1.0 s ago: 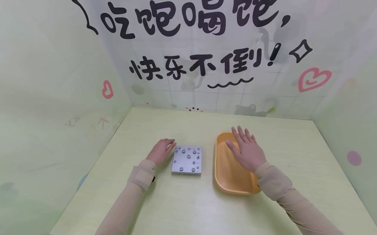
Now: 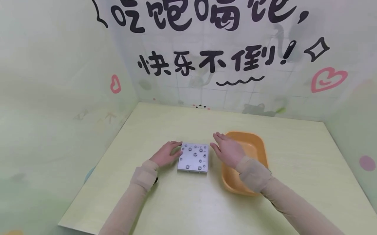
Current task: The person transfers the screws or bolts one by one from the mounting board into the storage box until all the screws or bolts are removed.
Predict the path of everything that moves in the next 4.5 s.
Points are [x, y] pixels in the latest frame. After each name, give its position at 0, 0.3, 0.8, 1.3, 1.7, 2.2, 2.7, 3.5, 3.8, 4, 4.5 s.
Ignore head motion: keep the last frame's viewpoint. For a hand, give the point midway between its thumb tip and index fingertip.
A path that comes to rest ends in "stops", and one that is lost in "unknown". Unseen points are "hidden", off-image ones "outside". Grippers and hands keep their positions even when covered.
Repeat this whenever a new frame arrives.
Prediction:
small metal screw: [186, 146] [186, 146] [186, 146] [186, 146] [186, 146] [186, 144] [186, 143] [186, 143] [189, 141] [195, 139] [221, 137]
right hand: [207, 140] [199, 140] [188, 137] [184, 139] [182, 143] [180, 144] [181, 145] [183, 141] [186, 137] [192, 136] [219, 135]

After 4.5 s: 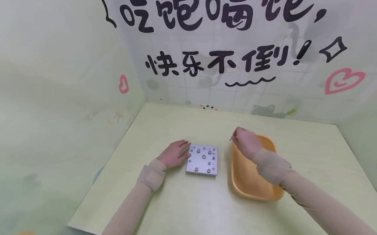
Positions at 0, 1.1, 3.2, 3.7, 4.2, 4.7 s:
small metal screw: [231, 140] [251, 149] hidden hidden hidden [244, 148]
right hand: [228, 137] [248, 146] unknown

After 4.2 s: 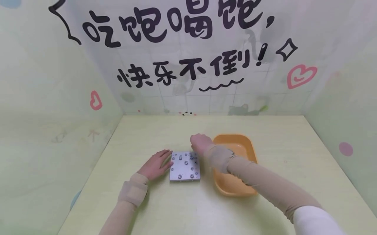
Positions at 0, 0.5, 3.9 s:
small metal screw: [186, 154] [185, 154] [199, 145]
right hand: [188, 146] [181, 151] [195, 141]

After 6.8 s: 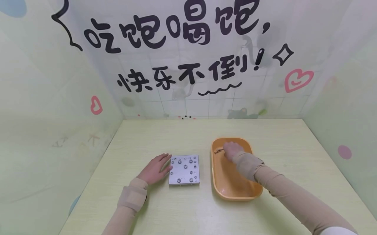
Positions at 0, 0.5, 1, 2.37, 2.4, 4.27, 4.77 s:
right hand: [221, 153] [221, 150] [213, 144] [188, 152] stops

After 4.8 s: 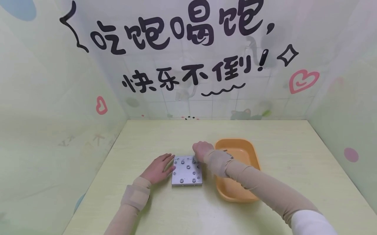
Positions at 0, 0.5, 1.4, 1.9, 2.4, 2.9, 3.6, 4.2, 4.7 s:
small metal screw: [197, 157] [198, 154] [210, 146] [215, 146] [220, 145] [222, 151] [223, 158] [220, 156] [220, 156]
right hand: [192, 154] [194, 150] [207, 144] unknown

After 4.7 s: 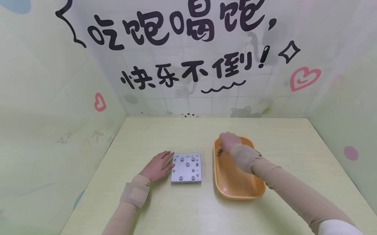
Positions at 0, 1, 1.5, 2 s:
right hand: [218, 145] [200, 147] [192, 155] [191, 163]

